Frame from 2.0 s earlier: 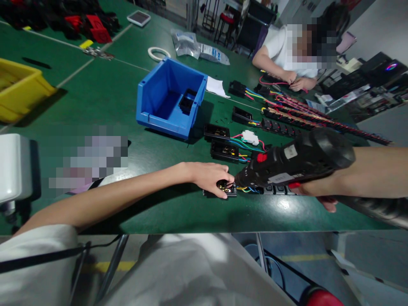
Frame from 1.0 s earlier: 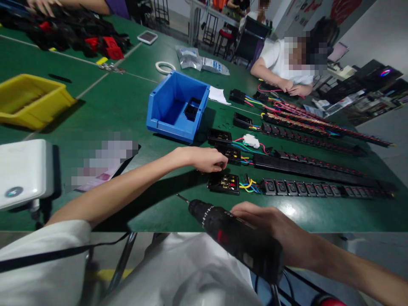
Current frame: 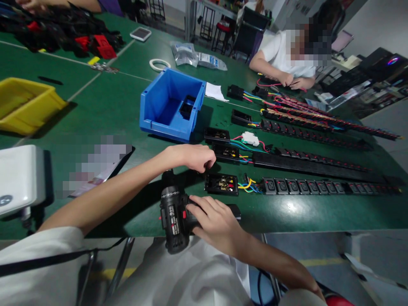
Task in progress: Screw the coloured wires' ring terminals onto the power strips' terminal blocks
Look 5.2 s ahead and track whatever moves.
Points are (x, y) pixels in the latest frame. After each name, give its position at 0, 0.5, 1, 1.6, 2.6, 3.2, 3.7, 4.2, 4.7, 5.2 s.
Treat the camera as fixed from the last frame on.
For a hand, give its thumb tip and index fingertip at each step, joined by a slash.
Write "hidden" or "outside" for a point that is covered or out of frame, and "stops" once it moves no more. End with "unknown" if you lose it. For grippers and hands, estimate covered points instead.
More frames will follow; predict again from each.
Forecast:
small brass screw: hidden (245, 158) (240, 163) (239, 163) (236, 166) stops
left hand: (201, 168)/(208, 170) (239, 168)/(242, 164) (242, 166)/(239, 160) (241, 166)/(238, 161) (233, 151)/(226, 155) (234, 153)/(224, 156) (234, 154)/(224, 156) (229, 162)/(235, 157) (232, 166)/(234, 160) (230, 166)/(231, 159)
right hand: (193, 227)/(188, 209) (249, 158)/(247, 157) (242, 169)/(242, 167) (242, 168)/(241, 165) (237, 171)/(237, 168) stops

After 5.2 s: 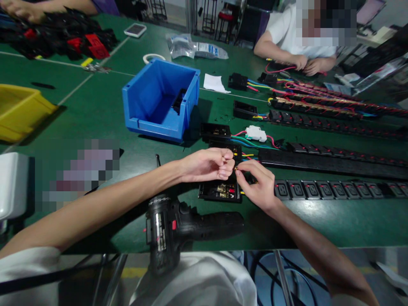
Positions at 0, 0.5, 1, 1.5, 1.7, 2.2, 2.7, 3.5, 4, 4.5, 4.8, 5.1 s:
small brass screw: (237, 167) (237, 167) (237, 167) (237, 168) (237, 168) (238, 168) (240, 166) (237, 168) (241, 178) (240, 199) hidden hidden
left hand: (224, 170)/(226, 160) (235, 172)/(229, 163) (234, 166)/(230, 161) (233, 169)/(227, 163) (235, 171)/(227, 163) (239, 171)/(232, 163) (242, 173)/(241, 166) (235, 172)/(238, 170) (239, 183)/(240, 181) (240, 203)/(239, 200) (237, 209)/(236, 209) (232, 206)/(233, 208)
right hand: (238, 174)/(237, 173) (238, 174)/(237, 173) (239, 174)/(238, 173) (239, 174)/(238, 174) (239, 174)/(237, 173) (241, 173)/(239, 172) (242, 173)/(242, 170) (251, 200)/(254, 198) (247, 201)/(253, 203) (260, 195)/(266, 196) (255, 200)/(265, 194) (253, 196)/(262, 194)

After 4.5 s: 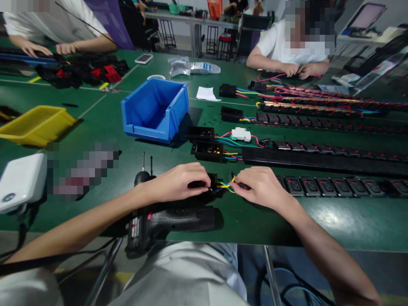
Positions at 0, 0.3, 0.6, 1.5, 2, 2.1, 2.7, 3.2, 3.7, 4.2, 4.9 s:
left hand: (208, 191)/(209, 190) (206, 196)/(207, 198) (201, 194)/(204, 197) (197, 191)/(201, 195) (199, 191)/(204, 196) (199, 192)/(204, 196) (205, 189)/(208, 187) (209, 192)/(214, 191) (209, 189)/(208, 189) (209, 189)/(208, 191) (198, 197)/(208, 192)
right hand: (231, 186)/(240, 188) (232, 193)/(242, 187) (231, 190)/(239, 188) (221, 196)/(230, 197) (219, 193)/(218, 193) (218, 192)/(217, 192) (218, 193)/(217, 190) (220, 194)/(221, 194) stops

